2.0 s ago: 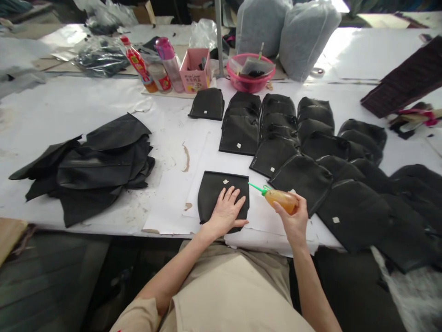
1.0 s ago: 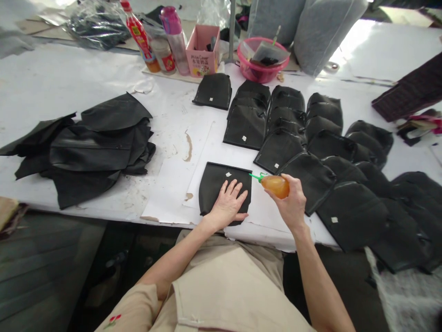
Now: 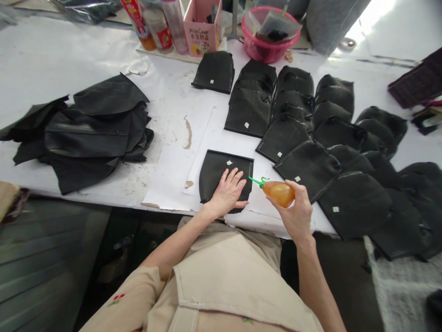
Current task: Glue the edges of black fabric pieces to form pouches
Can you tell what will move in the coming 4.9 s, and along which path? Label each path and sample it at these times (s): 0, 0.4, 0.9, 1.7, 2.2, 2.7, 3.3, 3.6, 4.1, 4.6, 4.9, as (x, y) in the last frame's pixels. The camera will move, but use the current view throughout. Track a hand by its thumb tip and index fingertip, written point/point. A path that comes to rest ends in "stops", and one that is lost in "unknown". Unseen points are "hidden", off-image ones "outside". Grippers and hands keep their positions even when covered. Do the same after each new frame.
amber glue bottle with green nozzle: (278, 194) (279, 203) (278, 212) (278, 221) (275, 228) (273, 223) (308, 232) (299, 228) (284, 225) stops
left hand: (247, 202)/(245, 182) (246, 202)/(245, 181) (246, 203)/(245, 183) (239, 204)/(241, 186) (237, 202)/(242, 186) (235, 198)/(242, 186) (245, 192)/(245, 179) (250, 191)/(246, 178) stops
right hand: (269, 195)/(284, 181) (268, 204)/(285, 191) (267, 213)/(284, 199) (268, 223)/(286, 210) (265, 230)/(282, 216) (263, 227)/(280, 213) (322, 235)/(307, 219) (291, 228)/(310, 221) (272, 225)/(294, 218) stops

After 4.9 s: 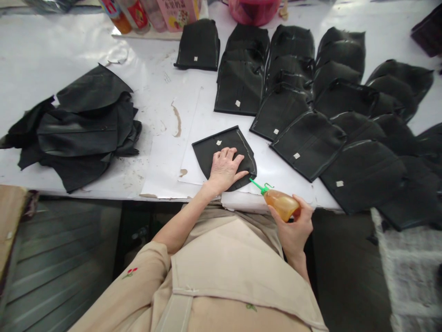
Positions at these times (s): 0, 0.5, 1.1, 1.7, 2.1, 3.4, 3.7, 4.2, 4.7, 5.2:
amber glue bottle with green nozzle: (282, 205) (286, 202) (277, 207) (272, 207) (264, 208) (255, 203) (263, 204) (317, 207) (289, 208) (283, 206)
left hand: (246, 172)/(243, 158) (246, 171)/(243, 158) (248, 170)/(243, 156) (230, 181)/(234, 169) (232, 178)/(234, 166) (226, 178)/(232, 169) (226, 178)/(232, 169) (242, 176)/(238, 164) (247, 175)/(241, 165) (246, 174)/(240, 164)
right hand: (269, 206)/(293, 196) (273, 203)/(297, 194) (264, 208)/(287, 198) (260, 210)/(283, 197) (253, 212)/(273, 198) (245, 207)/(263, 193) (256, 207)/(267, 194) (329, 208)/(315, 195) (276, 208)/(301, 202) (269, 206)/(295, 199)

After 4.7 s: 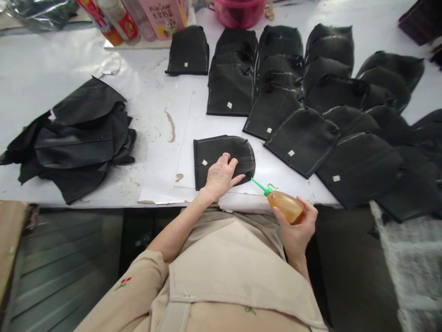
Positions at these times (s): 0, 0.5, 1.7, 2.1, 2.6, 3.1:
amber glue bottle with green nozzle: (286, 206) (280, 204) (281, 205) (274, 207) (259, 208) (244, 206)
left hand: (243, 175)/(236, 166) (242, 174)/(236, 165) (242, 174)/(235, 163) (242, 174)/(235, 163) (243, 174)/(236, 162) (208, 164)/(209, 166)
right hand: (273, 207)/(297, 199) (266, 205)/(291, 197) (266, 206)/(293, 198) (259, 208)/(284, 199) (247, 212)/(268, 199) (233, 212)/(251, 195)

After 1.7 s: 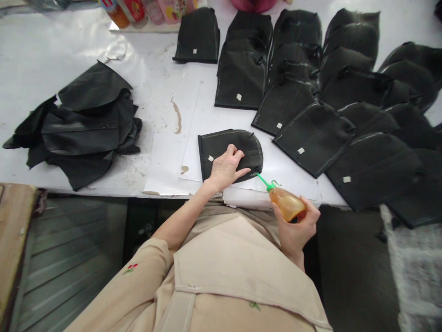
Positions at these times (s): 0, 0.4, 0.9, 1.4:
amber glue bottle with green nozzle: (287, 204) (280, 205) (265, 205) (249, 202)
left hand: (248, 169)/(242, 158) (248, 169)/(242, 158) (249, 169)/(242, 157) (214, 158)/(215, 160)
right hand: (271, 203)/(300, 197) (265, 205)/(291, 197) (252, 208)/(274, 196) (238, 208)/(257, 191)

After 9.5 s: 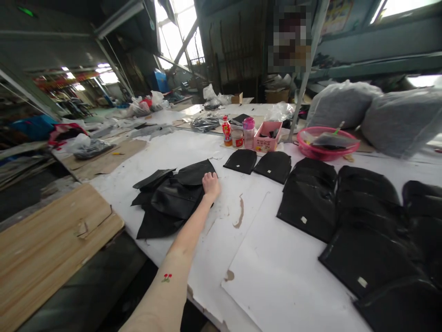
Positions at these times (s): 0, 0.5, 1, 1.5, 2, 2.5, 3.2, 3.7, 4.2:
black fabric pouch piece: (196, 173) (212, 198) (238, 238) (274, 292) (274, 294) (274, 296) (273, 293) (273, 295) (270, 271)

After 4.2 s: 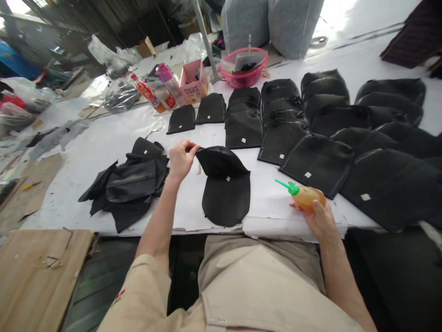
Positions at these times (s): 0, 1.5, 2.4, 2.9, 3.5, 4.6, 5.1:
amber glue bottle with green nozzle: (309, 199) (310, 199) (306, 195) (290, 177) (292, 181) (293, 186) (292, 180)
black fabric pouch piece: (225, 183) (231, 181) (241, 188) stops
left hand: (199, 146)/(196, 149) (226, 168)/(227, 173) (244, 174)/(244, 168) (265, 201)/(262, 186) (263, 209)/(266, 202) (257, 209)/(258, 209) (258, 211)/(258, 212)
right hand: (315, 200)/(307, 190) (315, 199)/(308, 190) (305, 195)/(309, 189) (281, 179)/(297, 168) (285, 182)/(298, 175) (288, 186)/(300, 180) (283, 182)/(301, 171)

